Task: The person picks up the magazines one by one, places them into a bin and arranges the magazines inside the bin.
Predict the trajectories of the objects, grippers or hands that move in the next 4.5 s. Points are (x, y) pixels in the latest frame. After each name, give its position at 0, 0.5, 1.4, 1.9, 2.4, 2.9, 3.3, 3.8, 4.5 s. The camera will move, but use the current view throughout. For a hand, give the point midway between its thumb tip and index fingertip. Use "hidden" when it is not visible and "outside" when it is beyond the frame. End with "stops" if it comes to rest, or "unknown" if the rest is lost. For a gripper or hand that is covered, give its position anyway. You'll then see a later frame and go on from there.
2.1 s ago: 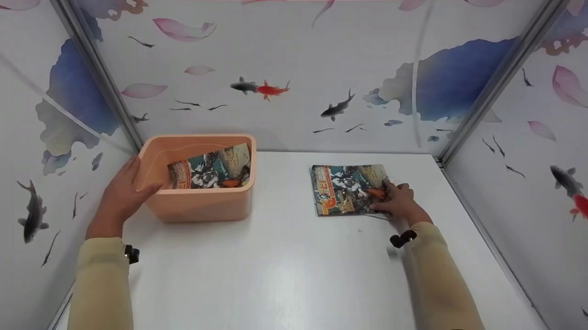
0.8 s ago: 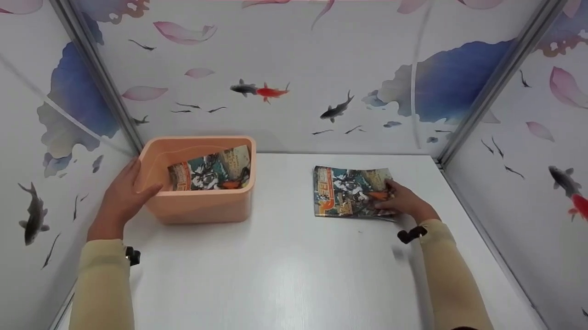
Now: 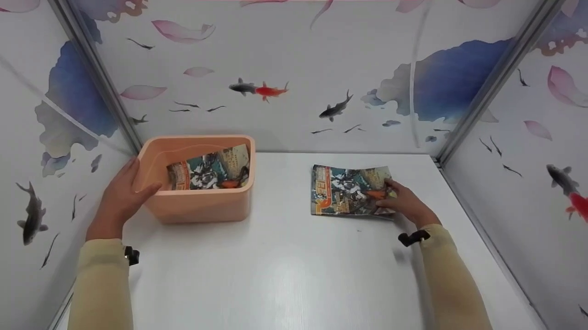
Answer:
teal and orange illustrated magazine: (352, 191) (351, 189) (350, 185) (348, 179) (346, 173) (345, 167) (340, 161) (336, 154) (331, 147)
right hand: (383, 192) (383, 192) (383, 186) (381, 183) (380, 179) (380, 174) (377, 170) (374, 162) (368, 156)

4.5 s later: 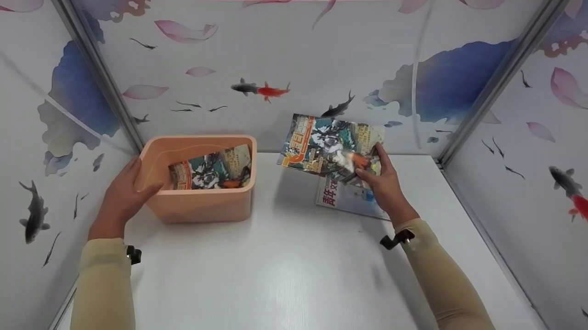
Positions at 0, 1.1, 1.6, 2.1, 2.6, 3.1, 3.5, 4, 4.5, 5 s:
teal and orange illustrated magazine: (333, 148) (315, 140) (301, 137) (283, 137) (283, 138) (282, 138) (272, 139) (262, 139) (252, 139) (244, 142)
left hand: (157, 171) (157, 170) (158, 170) (158, 171) (173, 168) (188, 164) stops
right hand: (370, 157) (354, 148) (341, 145) (325, 144) (324, 143) (324, 144) (315, 143) (304, 142) (293, 141) (284, 142)

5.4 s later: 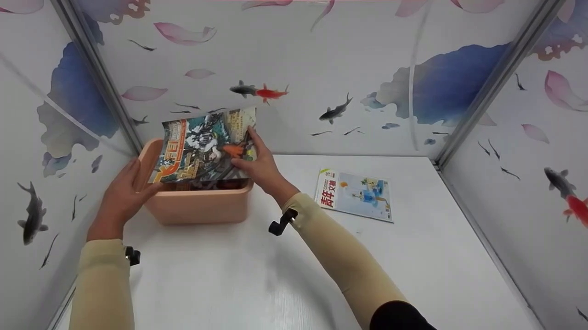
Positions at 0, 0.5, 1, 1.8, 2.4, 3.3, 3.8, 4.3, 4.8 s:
teal and orange illustrated magazine: (205, 148) (201, 152) (195, 157) (196, 160) (200, 162) (203, 165) (204, 168) (208, 173) (210, 172)
right hand: (245, 144) (237, 146) (230, 149) (229, 152) (227, 155) (226, 157) (225, 161) (233, 159) (279, 170)

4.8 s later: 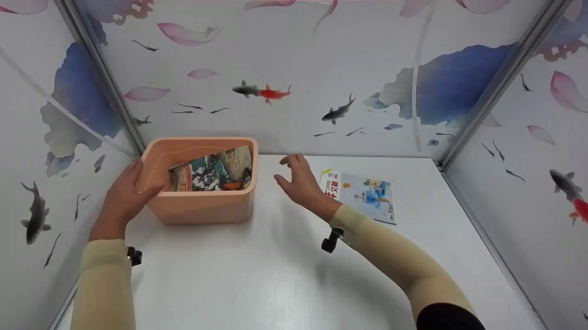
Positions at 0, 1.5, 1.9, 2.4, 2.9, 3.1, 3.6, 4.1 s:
right hand: (281, 170) (387, 195) (393, 198) (393, 198) (388, 200) (385, 201) stops

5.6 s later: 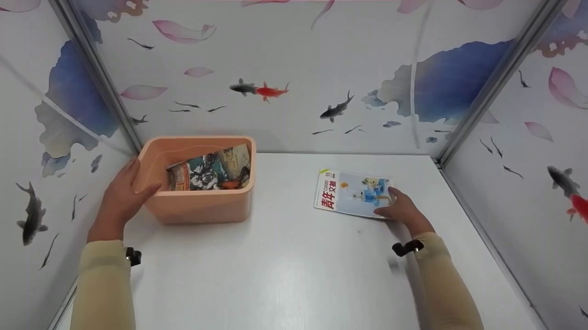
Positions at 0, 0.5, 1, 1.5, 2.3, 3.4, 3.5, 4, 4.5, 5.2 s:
light blue magazine with red title: (353, 193) (352, 194) (351, 193) (351, 192) (352, 189) (351, 180) (350, 178) (347, 176) (346, 171) (341, 163)
right hand: (386, 200) (384, 199) (381, 198) (381, 197) (383, 193) (382, 184) (382, 183) (379, 181) (377, 176) (373, 168)

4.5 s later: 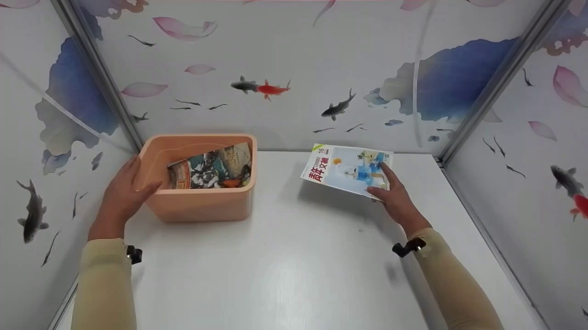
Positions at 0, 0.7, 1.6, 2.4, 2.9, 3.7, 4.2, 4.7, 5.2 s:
light blue magazine with red title: (347, 170) (342, 161) (332, 154) (318, 151) (309, 148) (289, 146) (273, 144) (258, 145) (243, 146)
right hand: (378, 175) (375, 167) (365, 160) (353, 157) (345, 154) (326, 152) (311, 150) (296, 149) (282, 149)

